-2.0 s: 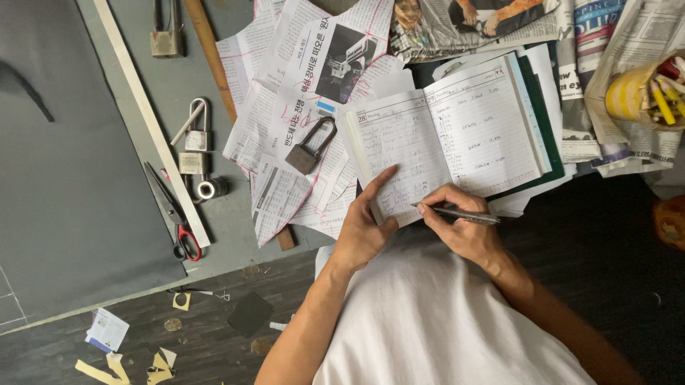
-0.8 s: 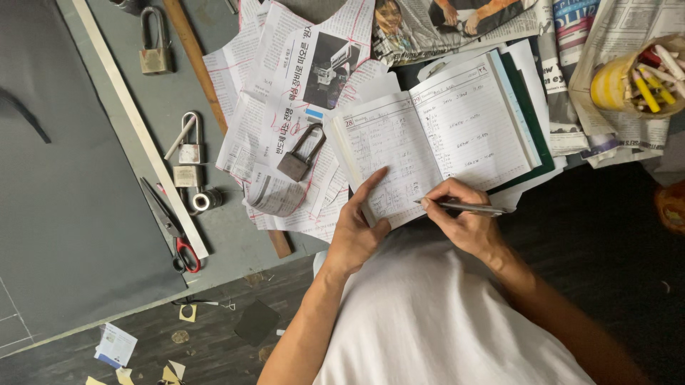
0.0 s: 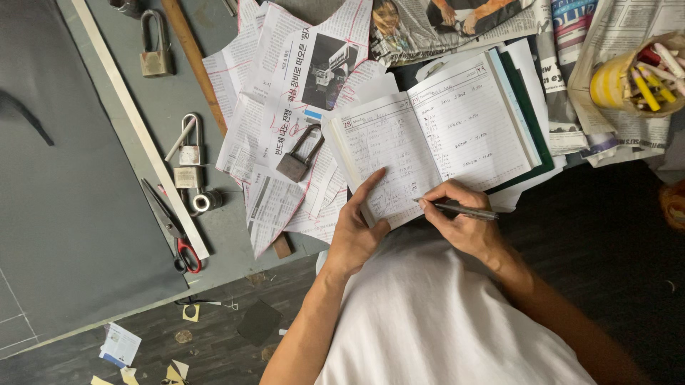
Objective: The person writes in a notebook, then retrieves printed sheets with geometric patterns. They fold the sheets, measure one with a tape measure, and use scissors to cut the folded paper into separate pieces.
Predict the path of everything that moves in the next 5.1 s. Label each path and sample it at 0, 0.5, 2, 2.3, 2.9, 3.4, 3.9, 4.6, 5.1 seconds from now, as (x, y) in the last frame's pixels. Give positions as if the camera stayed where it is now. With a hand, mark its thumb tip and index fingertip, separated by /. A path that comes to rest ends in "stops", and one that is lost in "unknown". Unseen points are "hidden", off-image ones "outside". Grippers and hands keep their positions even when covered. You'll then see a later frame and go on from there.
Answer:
dark ballpoint pen: (458, 209) (463, 208) (493, 209) (442, 257) (441, 256) (457, 176) (452, 161) (412, 138) (411, 140)
left hand: (386, 227)/(385, 171) (387, 228)/(385, 171) (393, 219)/(387, 172) (376, 191)/(385, 172) (383, 200)/(377, 183) (379, 208)/(347, 159) (384, 207)/(360, 161) (386, 202)/(361, 155) (388, 204)/(365, 155)
right hand: (423, 205)/(426, 202) (427, 202)/(432, 200) (475, 180)/(503, 152) (404, 250)/(396, 227) (399, 258)/(392, 251) (447, 158)/(416, 149) (419, 153)/(406, 148) (378, 139)/(387, 137) (375, 139)/(388, 142)

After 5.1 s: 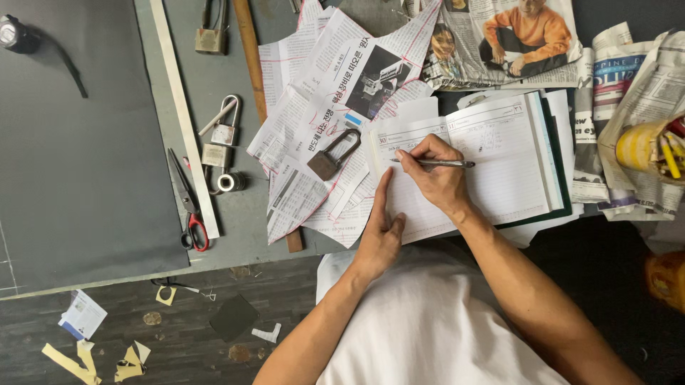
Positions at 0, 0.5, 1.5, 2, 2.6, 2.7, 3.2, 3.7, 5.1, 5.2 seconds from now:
dark ballpoint pen: (433, 163) (429, 164) (431, 167) (431, 165) (451, 160) (450, 160) (442, 160) (447, 160) (483, 199) (502, 209)
left hand: (403, 220)/(389, 169) (403, 219)/(388, 168) (402, 216)/(388, 165) (401, 218)/(389, 168) (402, 217)/(390, 166) (402, 216)/(389, 165) (401, 217)/(386, 167) (400, 218)/(386, 166) (398, 217)/(376, 162) (399, 218)/(377, 163)
right hand: (400, 155)/(411, 161) (397, 157)/(408, 163) (399, 157)/(412, 165) (399, 156)/(412, 164) (418, 150)/(427, 157) (419, 151)/(427, 158) (410, 154)/(418, 158) (415, 153)/(419, 149) (456, 178)/(450, 170) (481, 184)/(476, 173)

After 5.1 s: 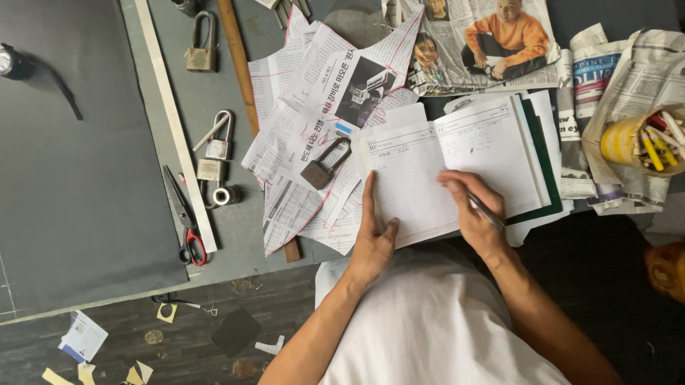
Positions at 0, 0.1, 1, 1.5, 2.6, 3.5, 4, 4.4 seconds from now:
dark ballpoint pen: (477, 203) (496, 212) (486, 236) (469, 250) (466, 248) (475, 246) (528, 229) (456, 226)
left hand: (396, 223)/(371, 171) (396, 224)/(372, 171) (396, 221)/(370, 170) (391, 222)/(366, 171) (388, 217)/(374, 173) (417, 213)/(374, 161) (419, 207)/(371, 157) (410, 207)/(362, 165)
right hand: (450, 183)/(443, 176) (474, 188)/(470, 178) (465, 204)/(502, 178) (434, 238)/(442, 210) (438, 228)/(445, 213) (434, 238)/(468, 192) (507, 203)/(563, 178) (423, 229)/(451, 184)

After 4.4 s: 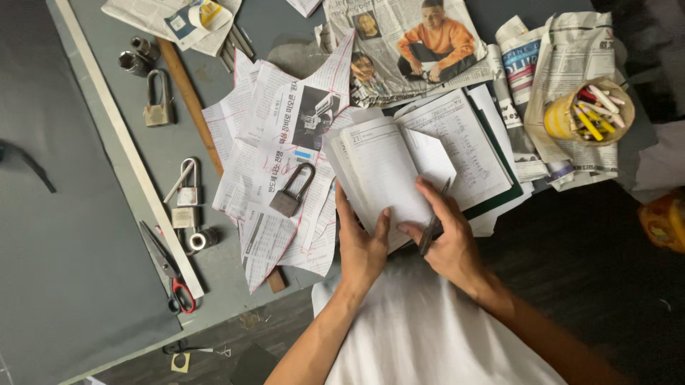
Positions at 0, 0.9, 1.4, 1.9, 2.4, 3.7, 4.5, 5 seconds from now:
dark ballpoint pen: (432, 222) (442, 221) (443, 219) (439, 218) (489, 139) (485, 127) (499, 125) (490, 130)
left hand: (387, 211)/(335, 178) (386, 211)/(334, 182) (400, 195)/(322, 158) (394, 195)/(319, 157) stops
right hand: (402, 231)/(421, 184) (417, 219)/(420, 191) (418, 221)/(417, 194) (416, 220)/(412, 192) (484, 124)/(458, 117) (456, 118)/(457, 120) (472, 110)/(476, 119) (454, 122)/(462, 130)

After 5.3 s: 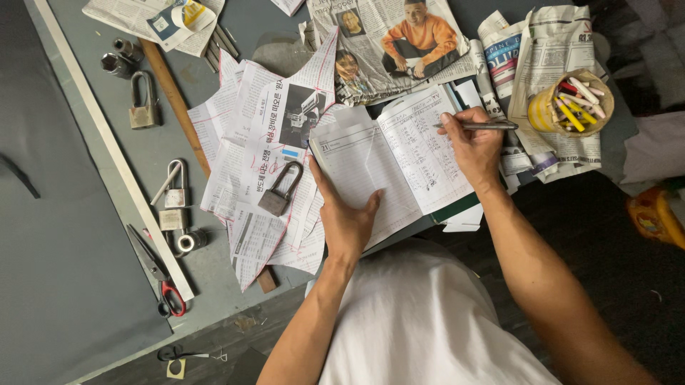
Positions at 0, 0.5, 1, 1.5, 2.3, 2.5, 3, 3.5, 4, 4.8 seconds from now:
navy blue notebook: (399, 168) (399, 168) (399, 169) (393, 162) (381, 164) (391, 162) (455, 141) (452, 147) (446, 153) (435, 154)
dark ballpoint pen: (477, 126) (478, 121) (474, 121) (476, 172) (441, 206) (461, 200) (510, 203) (489, 197) hidden hidden
dark green book: (455, 209) (455, 209) (455, 209) (455, 209) (455, 209) (455, 209) (455, 209) (455, 209) (455, 209) (447, 196)
left hand: (378, 196)/(304, 161) (379, 196)/(303, 160) (377, 196)/(301, 161) (373, 187)/(301, 155) (350, 195)/(304, 162) (361, 191)/(312, 160) (426, 194)/(405, 168) (414, 189)/(403, 173) (422, 208)/(402, 183) (427, 198)/(407, 178)
right hand: (444, 117)/(450, 123) (464, 106)/(450, 112) (458, 106)/(446, 102) (475, 145)/(481, 123) (436, 188)/(453, 169) (458, 183)/(473, 163) (515, 188)/(520, 148) (492, 205)/(458, 179) (479, 194)/(496, 143) (490, 202)/(499, 161)

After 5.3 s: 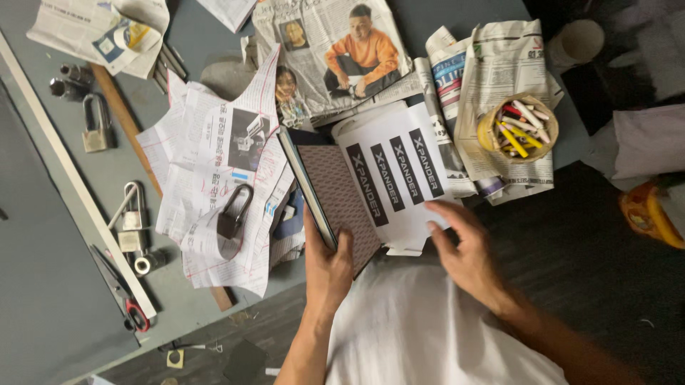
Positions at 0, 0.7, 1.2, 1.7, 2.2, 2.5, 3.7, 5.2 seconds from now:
navy blue notebook: (306, 187) (305, 186) (306, 189) (301, 194) (304, 191) (305, 191) (345, 173) hidden
dark green book: (337, 203) (335, 202) (335, 204) (298, 145) (301, 140) (302, 142) (383, 154) (382, 170)
XPANDER printed sheet: (396, 176) (390, 175) (381, 175) (332, 200) (333, 198) (333, 201) hidden hidden
white sheet with outlined three-diamond logo: hidden hidden hidden (391, 177) (394, 179) (396, 181) (521, 157) (277, 141)
left hand: (345, 228)/(313, 192) (343, 227)/(309, 193) (346, 226)/(307, 195) (344, 229)/(302, 195) (345, 229)/(304, 194) (345, 230)/(303, 194) (422, 198)/(375, 151) (244, 282)/(227, 262)
right hand: (428, 226)/(426, 203) (443, 222)/(450, 207) (441, 219)/(443, 211) (389, 247)/(381, 227) (439, 218)/(451, 199) (447, 216)/(453, 207) (589, 189)/(599, 149) (322, 162)/(314, 139)

